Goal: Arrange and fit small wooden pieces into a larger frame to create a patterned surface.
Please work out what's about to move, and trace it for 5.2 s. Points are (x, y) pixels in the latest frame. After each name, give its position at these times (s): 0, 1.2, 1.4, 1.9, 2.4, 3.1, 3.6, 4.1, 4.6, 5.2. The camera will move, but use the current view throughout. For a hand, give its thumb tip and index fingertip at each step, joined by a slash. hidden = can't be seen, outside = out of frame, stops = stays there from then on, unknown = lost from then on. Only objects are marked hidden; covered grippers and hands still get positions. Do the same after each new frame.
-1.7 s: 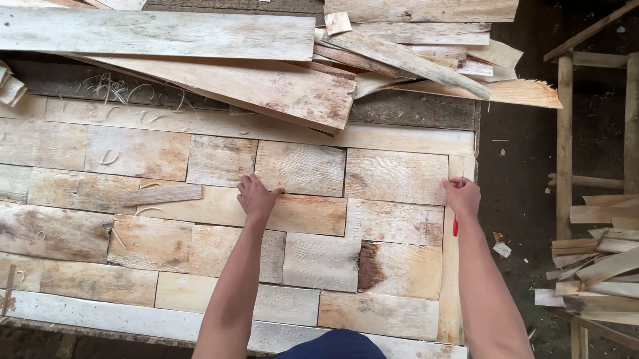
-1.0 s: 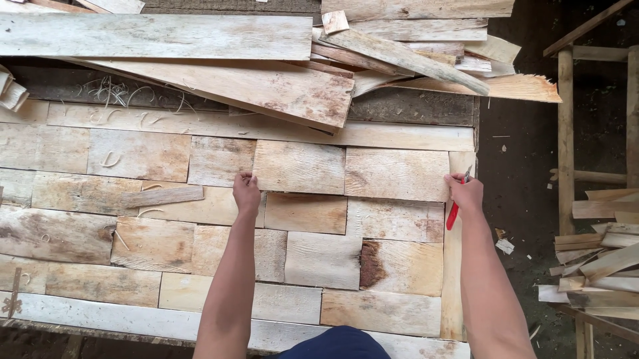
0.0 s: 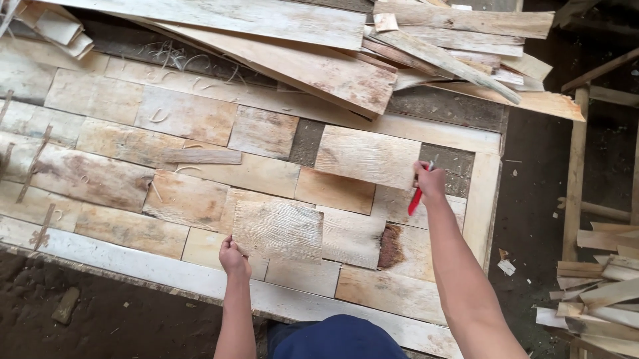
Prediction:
red utility knife: (418, 193) (395, 186) (394, 185) (396, 185) (392, 197) (375, 270) (372, 261) (366, 255) (370, 260) (373, 262)
grayish rough-grained veneer rectangle: (278, 232) (278, 227) (278, 227) (279, 227) (270, 224) stops
pale wavy-grained veneer rectangle: (367, 157) (340, 149) (339, 150) (340, 150) (345, 154) (330, 223) (329, 213) (326, 205) (334, 206) (339, 207)
narrow gray-brown wood strip: (203, 157) (203, 157) (203, 157) (203, 157) (203, 157) (200, 157) (184, 186) (175, 193) stops
left hand: (231, 242)/(233, 233) (233, 233)/(236, 225) (232, 232)/(236, 224) (234, 234)/(237, 226) (233, 231)/(237, 226) (225, 173)/(226, 156) (212, 192)/(217, 192) (248, 153)/(226, 143) (250, 154)/(227, 144) (257, 154)/(232, 143)
right hand: (414, 164)/(413, 164) (382, 159)/(387, 155) (381, 160)/(385, 155) (383, 158)/(387, 155) (386, 172)/(390, 169) (372, 241)/(376, 237) (369, 232)/(373, 229) (365, 226)/(369, 224) (372, 231)/(376, 229) (376, 232)/(379, 231)

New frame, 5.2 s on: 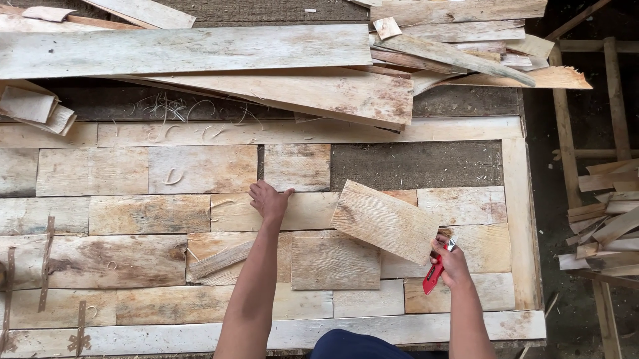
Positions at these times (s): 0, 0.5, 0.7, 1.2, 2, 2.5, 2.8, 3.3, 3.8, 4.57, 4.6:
red utility knife: (437, 269) (439, 271) (440, 272) (439, 276) (406, 212) (388, 192) (388, 192) (374, 188) stops
pale wavy-grained veneer rectangle: (385, 222) (389, 223) (391, 223) (393, 225) (352, 179) (328, 171) (328, 171) (313, 168) (307, 168) stops
short stained veneer piece: (298, 168) (297, 167) (297, 167) (298, 167) (234, 244) (273, 264) (287, 252) (290, 248) stops
left hand: (292, 191)/(264, 186) (296, 187)/(264, 177) (294, 187)/(264, 177) (292, 185)/(262, 175) (208, 221)/(214, 225) (253, 219)/(256, 210) (270, 205)/(267, 191) (272, 204)/(269, 189) (268, 204)/(264, 185) stops
right hand: (432, 240)/(434, 237) (435, 243)/(436, 239) (436, 243)/(437, 240) (435, 247)/(438, 244) (398, 187)/(399, 184) (374, 168)/(377, 164) (374, 169)/(377, 166) (360, 165)/(363, 163) (355, 168)/(358, 166) stops

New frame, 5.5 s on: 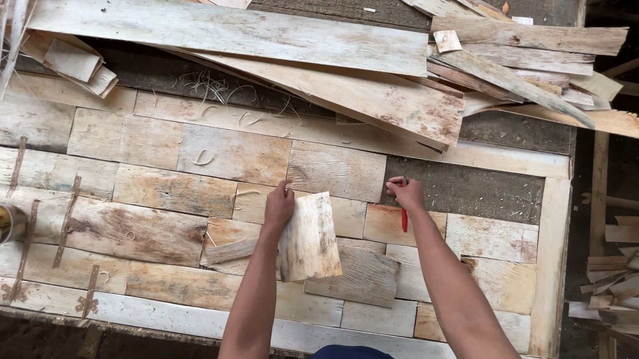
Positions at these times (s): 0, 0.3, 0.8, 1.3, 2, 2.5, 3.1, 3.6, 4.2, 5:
red utility knife: (404, 209) (391, 256) (405, 305) (441, 311) (456, 283) (447, 243) (437, 225) (420, 220) (422, 213) (414, 226)
short stained veneer piece: (310, 237) (329, 255) (360, 261) (394, 273) (332, 282) (290, 288) (253, 299) stops
orange-stained veneer rectangle: (401, 225) (401, 225) (401, 225) (401, 225) (401, 225) (401, 225) (401, 225) (401, 225) (403, 223) (376, 226)
left hand: (291, 191)/(294, 183) (290, 217)/(295, 220) (304, 240)/(312, 243) (355, 268)/(352, 264) (289, 279)/(296, 270) (256, 264)/(261, 258) (247, 259)/(249, 255) (291, 226)/(292, 205) (303, 226)/(309, 191) (339, 224)/(345, 219)
right hand: (387, 186)/(390, 181) (372, 228)/(370, 229) (386, 280)/(390, 274) (425, 284)/(428, 277) (433, 251)/(434, 248) (428, 240)/(433, 234) (420, 238)/(434, 214) (407, 240)/(416, 205) (409, 236)/(415, 207) (398, 227)/(399, 221)

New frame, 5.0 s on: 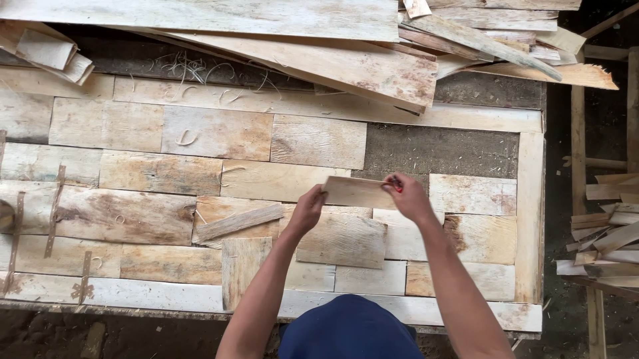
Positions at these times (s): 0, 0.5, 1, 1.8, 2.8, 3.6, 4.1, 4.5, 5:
red utility knife: (397, 188) (368, 221) (363, 220) (422, 228) (442, 201) (353, 239) (328, 208) (322, 207) (322, 209)
orange-stained veneer rectangle: (361, 193) (232, 196) (222, 196) (216, 197) (219, 199) (281, 206) (273, 183) (267, 180) (267, 180)
long cream veneer rectangle: (285, 182) (285, 182) (289, 185) (344, 188) (365, 188) stops
left hand: (326, 195)/(331, 190) (189, 220)/(191, 213) (182, 221)/(183, 214) (177, 226)/(175, 220) (181, 227)/(180, 222) (235, 211)/(233, 202) (234, 187)/(231, 179) (230, 186)/(227, 179) (229, 188)/(226, 180)
right hand: (382, 191)/(383, 185) (348, 196)/(352, 196) (346, 197)/(351, 195) (406, 202)/(406, 198) (428, 201)/(429, 199) (322, 216)/(326, 209) (308, 187)/(310, 182) (300, 186)/(301, 180) (301, 189)/(302, 184)

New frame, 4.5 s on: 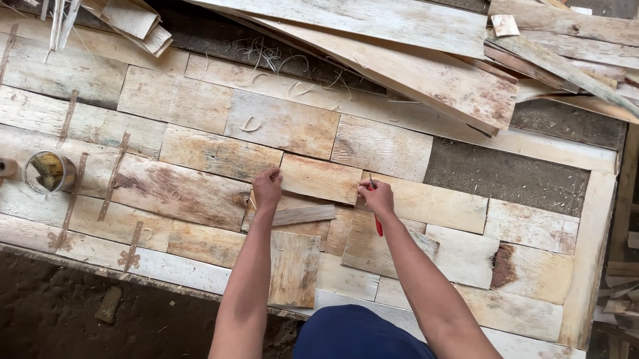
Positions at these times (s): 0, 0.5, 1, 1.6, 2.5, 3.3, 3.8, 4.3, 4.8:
red utility knife: (377, 215) (375, 217) (374, 216) (374, 218) (369, 181) (379, 211) (379, 210) (366, 189) (363, 189)
left hand: (282, 179)/(280, 171) (280, 180)/(279, 171) (281, 184)/(279, 176) (319, 201)/(318, 193) (347, 205)/(354, 187) stops
right hand: (358, 190)/(359, 184) (358, 193)/(358, 188) (358, 195)/(358, 189) (356, 198)/(356, 190) (364, 188)/(366, 183) (358, 188)/(357, 187) (359, 186)/(357, 185) (356, 196)/(357, 193) (354, 196)/(355, 196)

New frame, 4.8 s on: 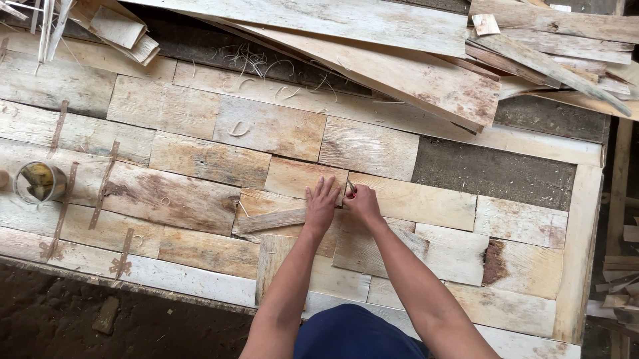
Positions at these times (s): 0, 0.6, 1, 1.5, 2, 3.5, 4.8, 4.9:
red utility knife: (352, 189) (382, 185) (421, 243) (452, 301) (480, 275) (487, 279) (491, 275) (485, 289)
thin wood sliver: (344, 196) (374, 165) (397, 141) stops
left hand: (334, 208)/(339, 189) (328, 206)/(338, 193) (300, 227)/(303, 212) (321, 239)/(318, 228) (324, 243)/(319, 230) (318, 237)/(318, 227) (324, 237)/(326, 228) (327, 233)/(330, 223)
right hand: (344, 198)/(345, 197) (377, 159)/(383, 156) (402, 214)/(404, 212) (440, 262)/(448, 260) (457, 271)/(485, 268) (466, 277)/(483, 279) (471, 271)/(483, 272) (474, 261)/(480, 260)

